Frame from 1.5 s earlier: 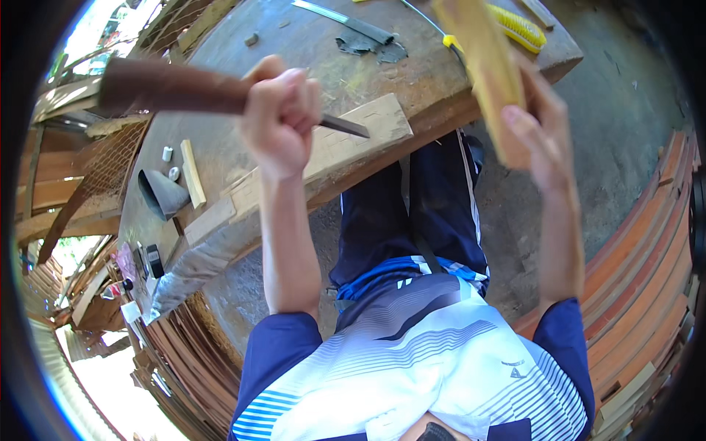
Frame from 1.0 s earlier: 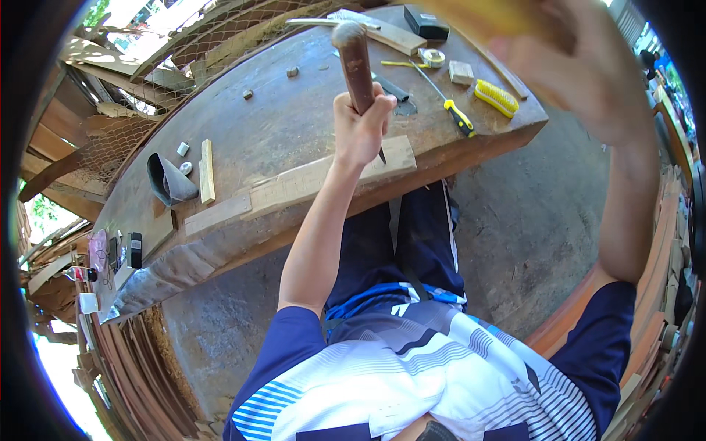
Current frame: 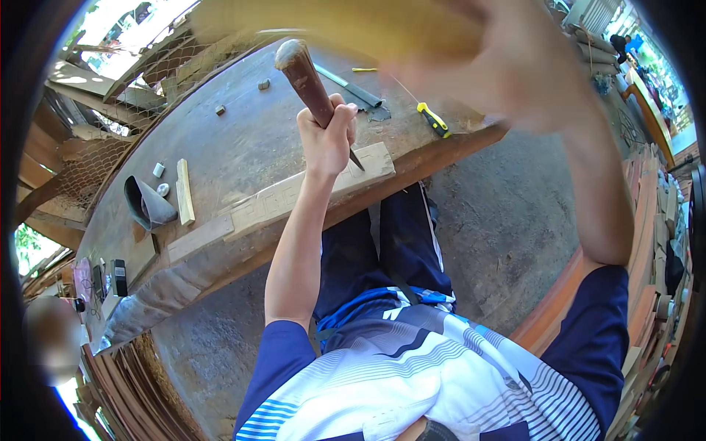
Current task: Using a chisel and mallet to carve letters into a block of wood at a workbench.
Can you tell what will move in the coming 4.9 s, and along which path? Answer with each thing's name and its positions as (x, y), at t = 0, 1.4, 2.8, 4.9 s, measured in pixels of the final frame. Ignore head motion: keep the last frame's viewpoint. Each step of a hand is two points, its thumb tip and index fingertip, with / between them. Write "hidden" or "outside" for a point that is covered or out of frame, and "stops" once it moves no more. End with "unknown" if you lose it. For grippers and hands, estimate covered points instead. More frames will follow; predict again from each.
chisel with dark wooden handle: (323, 110) (253, 110) (280, 142) (268, 115)
yellowish wooden club mallet: (347, 24) (391, 196) (397, 199) (451, 52)
left hand: (352, 110)/(346, 133) (266, 92)/(261, 103) (250, 103)/(250, 122) (278, 82)/(285, 106)
right hand: (397, 58)/(381, 12) (392, 207)/(389, 201) (398, 212)/(398, 203) (401, 15)/(393, 11)

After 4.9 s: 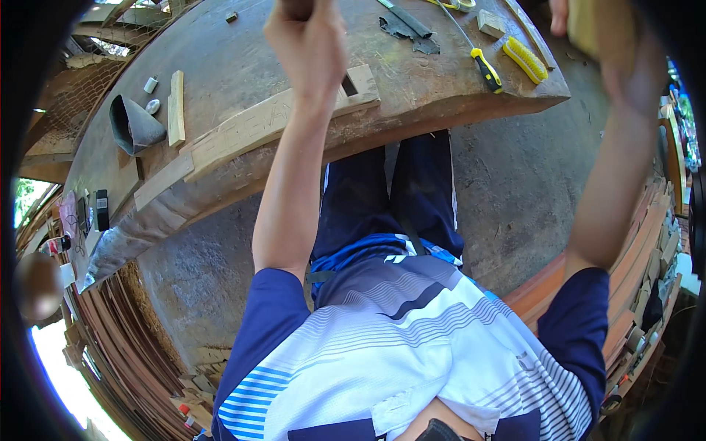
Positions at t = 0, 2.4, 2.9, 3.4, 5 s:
chisel with dark wooden handle: (303, 11) (326, 7) (204, 29) (249, 7) outside
yellowish wooden club mallet: (601, 24) hidden (455, 123) (478, 137) hidden
left hand: outside/(329, 4) outside outside/(216, 2) outside outside

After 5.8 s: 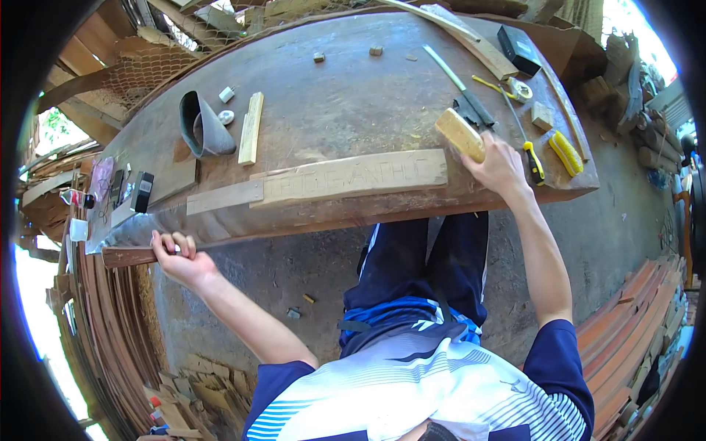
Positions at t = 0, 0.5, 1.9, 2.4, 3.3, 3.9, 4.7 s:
chisel with dark wooden handle: (151, 255) (226, 250) (212, 233) (215, 243) (213, 248) (216, 246) (224, 232)
long wood block with carved letters: (325, 180) (332, 173) hidden outside (320, 91) (353, 115) (383, 139)
left hand: (151, 233)/(167, 247) (215, 228)/(224, 228) (210, 211)/(225, 224) (213, 219)/(223, 233) (212, 226)/(225, 243) (210, 222)/(223, 240) (212, 203)/(228, 224)
right hand: (462, 160)/(482, 142) (442, 177)/(439, 135) unknown

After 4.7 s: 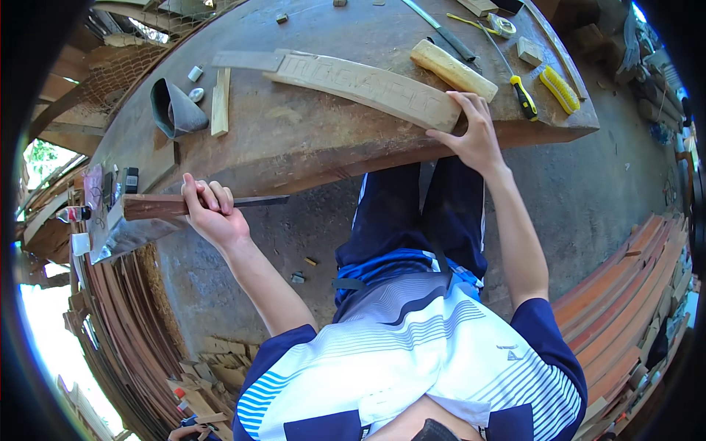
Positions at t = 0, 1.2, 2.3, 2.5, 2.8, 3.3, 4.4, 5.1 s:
chisel with dark wooden handle: (196, 204) (203, 200) (221, 132) (208, 115) (194, 152) (189, 195) (269, 90) (246, 135)
long wood block with carved letters: (347, 82) (362, 87) (327, 92) (323, 98) (314, 81) (310, 84) (323, 87) (323, 87)
left hand: (181, 178)/(199, 196) (188, 172)/(204, 189) (201, 96)/(222, 122) (196, 73)/(217, 107) (173, 117)/(191, 143) (166, 169)/(185, 189) (283, 84)/(281, 62) (238, 96)/(258, 132)
right hand: (435, 131)/(450, 94) (439, 143)/(450, 108) (419, 140)/(430, 118) (419, 141)/(430, 116) (425, 128)/(440, 93) (398, 133)/(405, 86) (451, 103)/(462, 74) (449, 77)/(457, 62)

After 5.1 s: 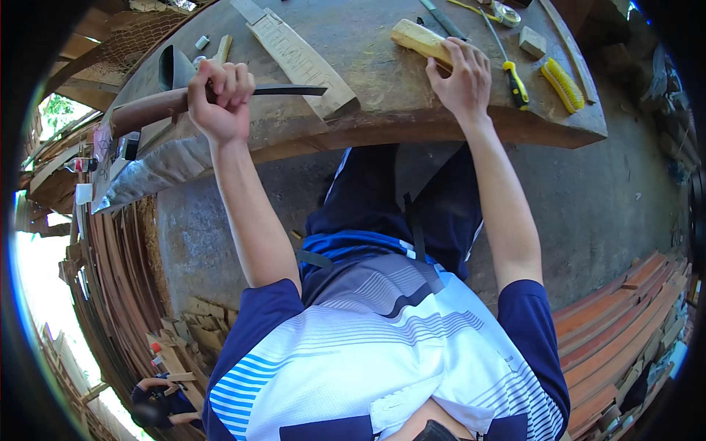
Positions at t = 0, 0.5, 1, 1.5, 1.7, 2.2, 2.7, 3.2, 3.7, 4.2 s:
chisel with dark wooden handle: (204, 96) (237, 146) (200, 129) (196, 90) (203, 63) (266, 24) (214, 43) (183, 76) (172, 78) (229, 41)
yellowish wooden club mallet: (432, 46) (432, 46) (432, 46) (432, 46) (432, 46) (427, 46) (377, 32) (348, 64) (358, 58) (362, 62)
long wood block with carved letters: (292, 57) (292, 57) (292, 57) (292, 57) (292, 57) (292, 57) (292, 57) (267, 56) (241, 65) (241, 65)
left hand: (199, 64)/(217, 94) (220, 123)/(230, 147) (200, 117)/(229, 113) (187, 68)/(198, 93) (220, 36)/(221, 68) (297, 33)/(285, 29) (227, 8)/(236, 38) (168, 48)/(181, 72) (167, 47)/(178, 75) outside/(240, 23)
right hand: (436, 58)/(446, 43) (429, 67)/(440, 50) (442, 60)/(453, 41) (440, 56)/(457, 32) (438, 62)/(458, 38) (445, 72)/(460, 48) (393, 66)/(412, 35) (357, 103)/(380, 61) (357, 67)/(369, 53) (364, 69)/(371, 60)

